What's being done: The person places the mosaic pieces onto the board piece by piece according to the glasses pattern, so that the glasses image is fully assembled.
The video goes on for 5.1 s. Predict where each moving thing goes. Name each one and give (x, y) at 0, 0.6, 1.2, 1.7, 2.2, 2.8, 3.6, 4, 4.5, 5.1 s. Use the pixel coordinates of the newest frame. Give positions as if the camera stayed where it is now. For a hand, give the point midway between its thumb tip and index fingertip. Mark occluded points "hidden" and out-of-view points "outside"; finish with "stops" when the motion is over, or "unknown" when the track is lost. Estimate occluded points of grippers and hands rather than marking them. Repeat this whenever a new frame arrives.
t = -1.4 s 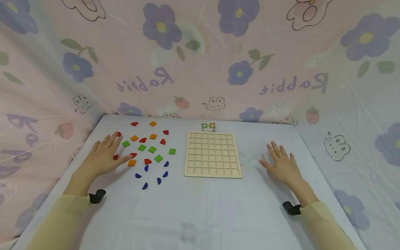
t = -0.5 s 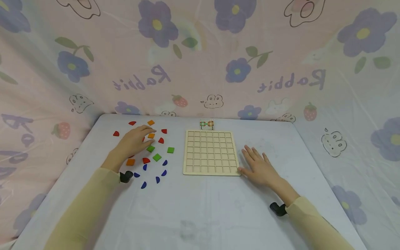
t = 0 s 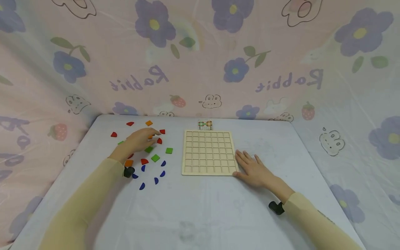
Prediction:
red quarter-circle mosaic piece: (159, 141) (160, 141) (160, 141) (160, 141) (169, 136) (192, 131) (221, 134) (227, 138) stops
left hand: (159, 139) (161, 142) (160, 142) (161, 141) (169, 136) (192, 132) (222, 135) (229, 138) stops

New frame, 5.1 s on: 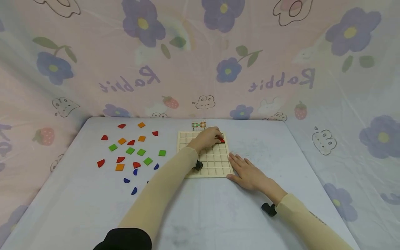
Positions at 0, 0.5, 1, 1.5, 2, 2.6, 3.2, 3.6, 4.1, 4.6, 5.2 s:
orange square mosaic piece: (142, 138) (142, 138) (142, 138) (142, 138) (142, 138) (142, 139) (147, 137) (164, 134) (189, 134) (209, 137) (215, 139)
left hand: (224, 142) (224, 140) (205, 131) (158, 130) (139, 137) (141, 140) (147, 138) (164, 135) (191, 135) (210, 138) (216, 140)

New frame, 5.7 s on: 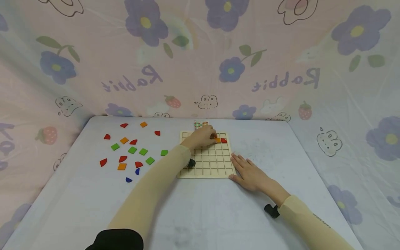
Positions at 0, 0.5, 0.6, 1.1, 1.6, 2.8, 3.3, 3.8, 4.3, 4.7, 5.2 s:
red quarter-circle mosaic piece: (157, 133) (157, 133) (157, 133) (157, 133) (157, 133) (158, 131) (164, 133) (176, 132) (191, 133) (203, 134) (210, 137)
left hand: (219, 141) (208, 129) (203, 126) (167, 123) (157, 133) (161, 135) (165, 135) (178, 134) (194, 134) (205, 136) (213, 139)

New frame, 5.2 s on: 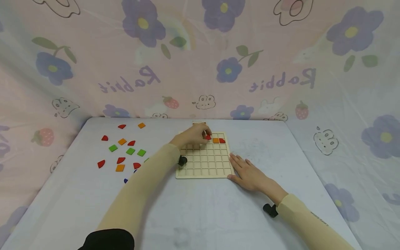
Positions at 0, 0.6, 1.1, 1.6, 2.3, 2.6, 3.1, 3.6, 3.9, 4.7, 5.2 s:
orange square mosaic piece: (141, 126) (141, 126) (141, 126) (141, 126) (141, 126) (141, 126) (141, 126) (141, 125) (141, 125) (147, 126) (163, 126)
left hand: (211, 139) (212, 141) (213, 142) (213, 141) (186, 129) (170, 127) (147, 124) (141, 125) (142, 126) (147, 126) (163, 128)

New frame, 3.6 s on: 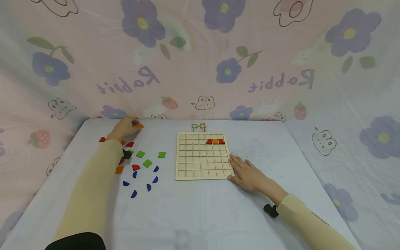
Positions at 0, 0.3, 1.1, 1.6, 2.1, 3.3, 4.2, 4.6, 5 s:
orange square mosaic piece: (140, 126) (140, 126) (146, 127) (162, 127) (182, 133) (210, 145) stops
left hand: (140, 126) (140, 127) (146, 127) (162, 129) (183, 134) (213, 146) (212, 148) (210, 143) (194, 136)

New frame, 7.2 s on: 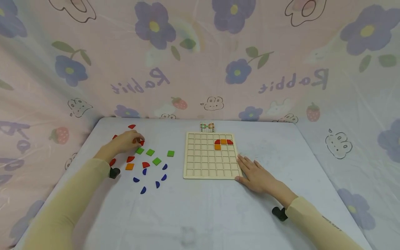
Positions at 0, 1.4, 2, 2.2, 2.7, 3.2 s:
red quarter-circle mosaic piece: (141, 142) (145, 144) (147, 144) (148, 144) (159, 140) (182, 139)
left hand: (143, 144) (146, 145) (148, 146) (148, 146) (160, 142) (183, 140)

